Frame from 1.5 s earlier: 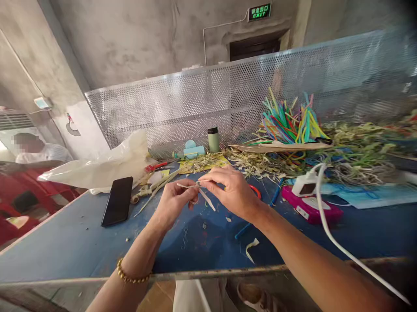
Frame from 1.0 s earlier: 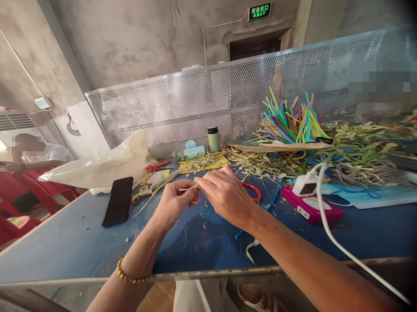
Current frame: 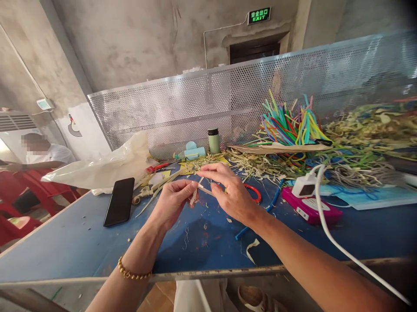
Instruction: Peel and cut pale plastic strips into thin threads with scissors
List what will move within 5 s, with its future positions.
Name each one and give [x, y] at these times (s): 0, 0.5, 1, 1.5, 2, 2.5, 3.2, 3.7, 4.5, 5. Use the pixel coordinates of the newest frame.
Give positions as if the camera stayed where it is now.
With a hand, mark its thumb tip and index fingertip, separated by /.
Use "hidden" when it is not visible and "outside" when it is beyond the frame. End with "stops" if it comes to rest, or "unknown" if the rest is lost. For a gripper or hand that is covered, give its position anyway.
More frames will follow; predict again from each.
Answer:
left hand: [199, 182]/[199, 196] [199, 182]/[198, 197] [199, 183]/[200, 192] [201, 187]/[197, 196] [202, 189]/[203, 194] [205, 188]/[202, 194] [197, 188]/[196, 194] [197, 187]/[196, 194] [204, 190]/[199, 202] [205, 198]/[202, 207]
right hand: [214, 182]/[197, 178] [202, 186]/[201, 190] [202, 186]/[200, 191] [198, 195]/[201, 204] [204, 184]/[206, 188] [204, 186]/[207, 190] [200, 188]/[197, 194] [201, 193]/[196, 195] [204, 181]/[203, 188] [202, 188]/[202, 191]

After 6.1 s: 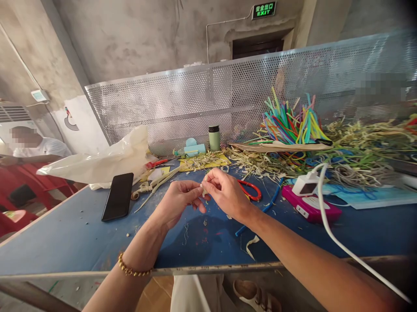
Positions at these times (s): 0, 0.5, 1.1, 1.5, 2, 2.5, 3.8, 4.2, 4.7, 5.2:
left hand: [209, 188]/[208, 197] [206, 187]/[203, 194] [204, 189]/[201, 196] [207, 189]/[204, 195] [212, 194]/[206, 201] [211, 194]/[206, 199] [207, 195]/[208, 198] [208, 191]/[208, 196] [213, 198]/[211, 203] [209, 189]/[209, 197]
right hand: [205, 183]/[206, 185] [207, 175]/[207, 182] [203, 186]/[204, 189] [206, 186]/[211, 192] [209, 193]/[212, 199] [202, 189]/[208, 192] [200, 185]/[204, 190] [205, 182]/[207, 188] [204, 186]/[205, 191] [206, 182]/[202, 189]

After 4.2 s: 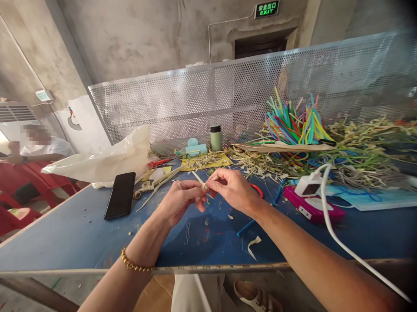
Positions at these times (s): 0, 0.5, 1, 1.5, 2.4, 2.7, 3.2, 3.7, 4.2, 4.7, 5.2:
pale plastic strip bundle: [204, 186] [204, 190] [207, 192] [197, 176] [198, 178] [199, 180] [203, 183] [202, 184] [205, 187] [206, 187] [204, 184]
left hand: [210, 190]/[210, 196] [215, 198]/[213, 202] [211, 188]/[211, 196] [198, 174]/[200, 176] [200, 175]/[199, 178] [201, 177]/[200, 179] [205, 180]/[204, 188] [207, 182]/[207, 192] [211, 186]/[209, 194] [209, 188]/[208, 197] [210, 188]/[211, 191]
right hand: [206, 182]/[208, 188] [206, 186]/[207, 191] [207, 182]/[203, 188] [204, 182]/[205, 192] [205, 185]/[209, 191] [203, 183]/[209, 193] [206, 174]/[209, 181] [202, 180]/[202, 179] [205, 178]/[207, 182] [207, 173]/[207, 182] [203, 179]/[207, 184]

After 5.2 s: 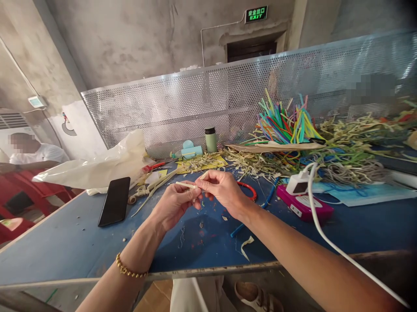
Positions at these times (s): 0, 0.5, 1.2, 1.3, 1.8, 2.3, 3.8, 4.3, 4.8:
pale plastic strip bundle: [196, 186] [195, 188] [191, 179] [191, 178] [194, 179] [191, 179] [196, 186] [197, 193] [198, 191]
left hand: [202, 190]/[203, 192] [202, 189]/[203, 194] [193, 180]/[195, 187] [193, 179]/[195, 190] [198, 184]/[196, 188] [192, 180]/[192, 185] [200, 185]/[202, 192] [203, 203]/[200, 207] [202, 188]/[204, 193]
right hand: [195, 181]/[199, 186] [195, 180]/[200, 186] [204, 171]/[206, 180] [197, 178]/[203, 190] [195, 183]/[200, 193] [189, 183]/[195, 196] [195, 180]/[200, 185] [197, 193]/[200, 196] [198, 182]/[201, 186]

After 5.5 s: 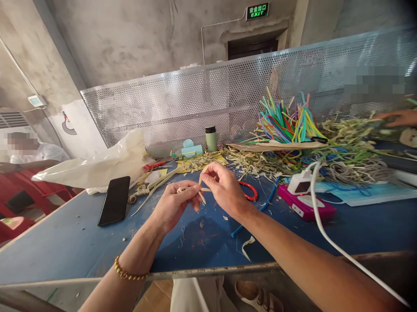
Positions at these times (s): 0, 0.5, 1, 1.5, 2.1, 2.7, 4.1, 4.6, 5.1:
pale plastic strip bundle: [199, 190] [200, 188] [195, 181] [198, 177] [197, 183] [192, 161] [199, 178] [194, 171] [197, 175]
left hand: [201, 187]/[204, 193] [201, 187]/[204, 197] [197, 185]/[196, 187] [198, 184]/[199, 181] [197, 186]/[197, 186] [197, 167]/[194, 172] [204, 184]/[200, 188] [199, 172]/[197, 176] [204, 176]/[201, 182]
right hand: [203, 174]/[204, 178] [200, 174]/[202, 180] [201, 178]/[199, 182] [200, 179]/[200, 187] [199, 183]/[203, 192] [196, 160]/[203, 168] [205, 181]/[207, 186] [205, 162]/[207, 175] [200, 176]/[206, 181]

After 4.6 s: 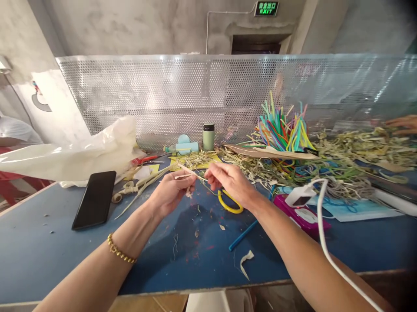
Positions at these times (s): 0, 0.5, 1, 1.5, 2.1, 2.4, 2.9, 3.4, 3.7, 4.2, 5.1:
pale plastic strip bundle: [194, 175] [198, 180] [195, 187] [196, 188] [196, 184] [196, 185] [204, 198] [195, 181] [196, 186] [197, 186] [194, 189]
left hand: [200, 178]/[197, 181] [207, 184]/[202, 189] [202, 190]/[197, 195] [202, 191]/[198, 196] [201, 189]/[199, 191] [204, 190]/[200, 193] [209, 203]/[208, 207] [201, 185]/[198, 185] [204, 189]/[199, 189] [203, 191]/[201, 189] [201, 191]/[198, 196]
right hand: [208, 167]/[208, 180] [202, 182]/[206, 187] [201, 184]/[202, 189] [203, 185]/[204, 190] [199, 181]/[203, 188] [199, 179]/[200, 185] [199, 189]/[201, 192] [198, 181]/[203, 189] [199, 188]/[201, 191] [203, 188]/[205, 192] [203, 192]/[204, 195]

